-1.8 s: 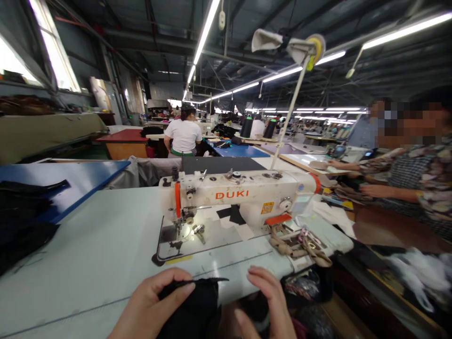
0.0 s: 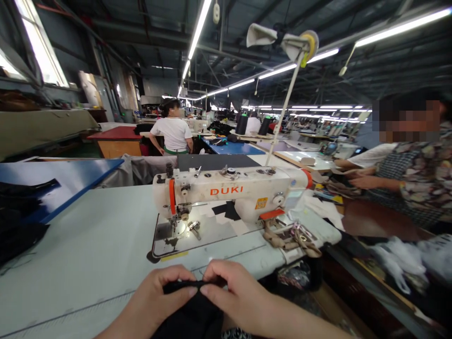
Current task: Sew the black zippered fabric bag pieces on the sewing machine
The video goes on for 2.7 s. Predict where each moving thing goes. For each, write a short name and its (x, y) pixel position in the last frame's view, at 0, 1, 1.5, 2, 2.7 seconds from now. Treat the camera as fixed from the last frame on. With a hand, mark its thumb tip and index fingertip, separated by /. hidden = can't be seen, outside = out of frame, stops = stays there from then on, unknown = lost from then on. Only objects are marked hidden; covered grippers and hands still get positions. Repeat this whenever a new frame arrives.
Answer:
black zippered fabric bag piece: (192, 314) (192, 314) (175, 320) (50, 303) (118, 276)
left hand: (197, 286)/(196, 289) (180, 298)/(178, 296) unknown
right hand: (205, 291)/(206, 294) (209, 295)/(210, 298) (196, 304)/(194, 304) (123, 273)/(126, 272) (167, 266)/(166, 270)

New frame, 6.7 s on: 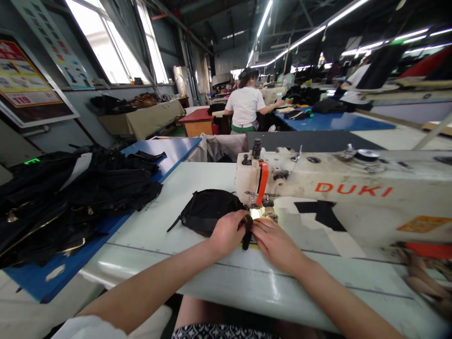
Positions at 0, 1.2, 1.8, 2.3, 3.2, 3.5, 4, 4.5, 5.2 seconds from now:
left hand: (244, 223)/(250, 216) (240, 221)/(245, 210) (236, 224)/(242, 213) (231, 223)/(237, 220) (248, 225)/(250, 225) (246, 227)/(249, 226) stops

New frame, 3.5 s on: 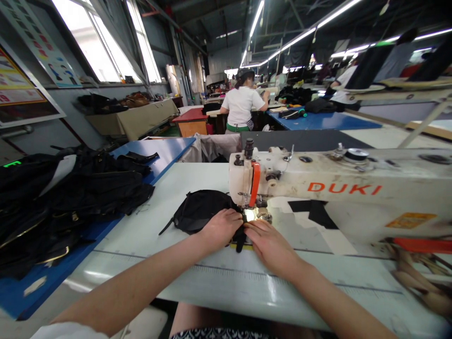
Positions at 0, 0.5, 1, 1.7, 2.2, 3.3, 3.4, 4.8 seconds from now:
right hand: (252, 240)/(242, 238) (252, 240)/(244, 238) (253, 240)/(245, 239) (253, 233)/(245, 229) (251, 229)/(245, 225) (253, 235)/(246, 234) (253, 235)/(246, 234) (253, 229)/(246, 227)

